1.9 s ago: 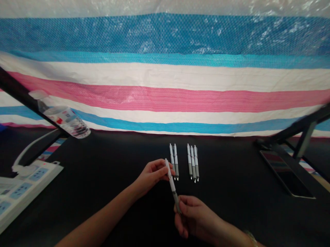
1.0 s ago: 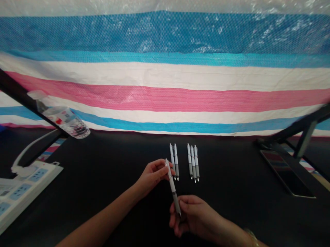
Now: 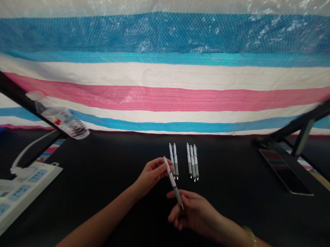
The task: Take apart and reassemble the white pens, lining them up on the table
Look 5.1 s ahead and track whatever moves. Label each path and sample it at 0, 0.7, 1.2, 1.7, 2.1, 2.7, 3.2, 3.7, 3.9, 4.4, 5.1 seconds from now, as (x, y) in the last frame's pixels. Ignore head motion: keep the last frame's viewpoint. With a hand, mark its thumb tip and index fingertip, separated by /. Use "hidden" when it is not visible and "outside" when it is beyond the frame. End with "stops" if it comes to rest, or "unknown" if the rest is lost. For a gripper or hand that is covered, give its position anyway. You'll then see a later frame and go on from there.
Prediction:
white pen with grey grip: (173, 183) (174, 181) (174, 184) (174, 182) (173, 182) (174, 181) (172, 185) (172, 185) (171, 183) (170, 181) (171, 167)
left hand: (169, 165)/(171, 164) (169, 165)/(172, 164) (170, 166)/(173, 165) (170, 166)/(173, 165) (169, 167)/(171, 168) (172, 170)/(175, 159) (174, 170)/(170, 158) (174, 169)/(169, 158) (173, 169)/(169, 157) (170, 165)/(166, 155) (173, 157)/(168, 144)
right hand: (180, 195)/(172, 201) (179, 198)/(171, 202) (179, 198)/(173, 203) (179, 195)/(174, 202) (180, 194)/(176, 205) (179, 190)/(172, 198) (180, 192)/(168, 196) (180, 193)/(168, 195) (180, 193)/(168, 195) (176, 213)/(167, 206) (182, 211)/(171, 210)

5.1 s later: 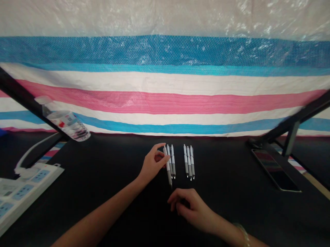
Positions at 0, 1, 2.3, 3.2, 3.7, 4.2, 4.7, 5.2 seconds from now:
white pen with grey grip: (186, 161) (186, 161) (185, 195) (176, 192) (176, 190) (174, 188) (173, 191) (169, 191)
left hand: (170, 156)/(166, 145) (172, 189)/(176, 183) (162, 185)/(163, 203) (157, 188)/(160, 198) (159, 186)/(161, 199) (157, 185)/(158, 198) (156, 190)/(157, 196) (151, 189)/(154, 194)
right hand: (178, 207)/(168, 206) (186, 182)/(179, 176) (202, 194)/(203, 198) unknown

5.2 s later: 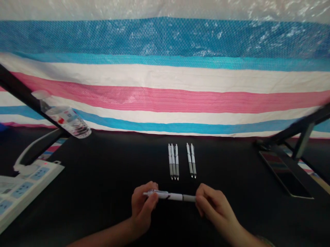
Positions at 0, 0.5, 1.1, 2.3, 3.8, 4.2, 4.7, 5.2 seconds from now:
white pen with grey grip: (174, 196) (176, 194) (175, 193) (177, 188) (176, 192) (177, 193) (178, 194) (175, 189)
left hand: (153, 193)/(157, 197) (156, 189)/(159, 200) (156, 189)/(160, 198) (155, 185)/(158, 198) (158, 187)/(162, 198) (158, 187)/(162, 198) (161, 189)/(163, 197) (171, 181)/(169, 176)
right hand: (195, 195)/(199, 211) (201, 190)/(200, 206) (200, 189)/(197, 203) (213, 189)/(212, 189) (197, 196)/(195, 196) (197, 198)/(193, 201) (198, 201)/(196, 207) (187, 210)/(187, 213)

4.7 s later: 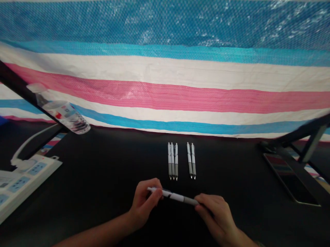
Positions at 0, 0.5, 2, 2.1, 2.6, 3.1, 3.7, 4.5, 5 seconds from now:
white pen with grey grip: (176, 196) (173, 190) (163, 180) (163, 179) (167, 162) stops
white pen with grey grip: (189, 161) (189, 161) (189, 161) (189, 161) (189, 161) (189, 161) (196, 181) (181, 200) (181, 207)
left hand: (158, 189)/(161, 198) (169, 182)/(167, 177) (164, 165)/(158, 155) (164, 163)/(158, 154) (169, 150)/(166, 139) (166, 176)/(169, 160) (169, 200)/(174, 191) (163, 195)/(165, 204) (162, 202)/(163, 209)
right hand: (196, 205)/(195, 210) (185, 213)/(184, 215) (187, 213)/(174, 198) (187, 214)/(174, 199) (186, 210)/(175, 197) (198, 184)/(184, 174) (202, 195)/(198, 195) (197, 202)/(190, 211) (197, 215)/(190, 212)

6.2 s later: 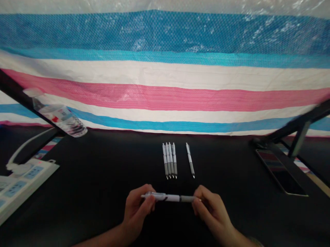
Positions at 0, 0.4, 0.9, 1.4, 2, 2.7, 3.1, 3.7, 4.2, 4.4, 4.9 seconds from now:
white pen with grey grip: (172, 198) (171, 195) (173, 191) (173, 189) (171, 193) (171, 195) (171, 194) (169, 190) (161, 183) stops
left hand: (151, 194)/(155, 206) (151, 191)/(155, 203) (149, 187)/(153, 197) (147, 186)/(151, 196) (154, 188)/(156, 199) (152, 189)/(154, 200) (153, 188)/(154, 199) (160, 187)/(159, 192) (162, 177)/(162, 165) (163, 177)/(157, 157) (163, 175)/(156, 159)
right hand: (194, 199)/(196, 212) (194, 198)/(193, 204) (202, 193)/(202, 193) (212, 193)/(211, 192) (193, 198)/(191, 198) (192, 200)/(187, 199) (189, 200)/(187, 198) (184, 198)/(187, 211) (181, 206)/(174, 206) (182, 204)/(173, 203) (180, 208)/(173, 207)

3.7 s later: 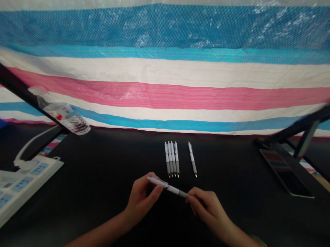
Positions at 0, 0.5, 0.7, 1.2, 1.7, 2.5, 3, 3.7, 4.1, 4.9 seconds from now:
white pen with grey grip: (171, 189) (164, 181) (164, 184) (163, 183) (163, 185) (162, 177) (164, 159) stops
white pen with grey grip: (193, 160) (193, 160) (193, 160) (193, 160) (193, 160) (193, 160) (193, 160) (194, 162) (204, 168) (177, 197)
left hand: (162, 185)/(161, 191) (164, 175)/(164, 164) (166, 176)/(160, 156) (165, 174)/(158, 158) (166, 175)/(160, 159) (163, 168)/(157, 152) (165, 153)/(164, 141) (163, 178)/(163, 161) (161, 172)/(163, 160) (166, 196)/(165, 208)
right hand: (187, 197)/(189, 210) (184, 205)/(176, 205) (185, 203)/(175, 202) (182, 206)/(175, 205) (183, 207)/(176, 205) (183, 206)/(176, 204) (186, 202)/(179, 200) (196, 180)/(192, 174) (206, 174)/(208, 175) (190, 197)/(183, 203)

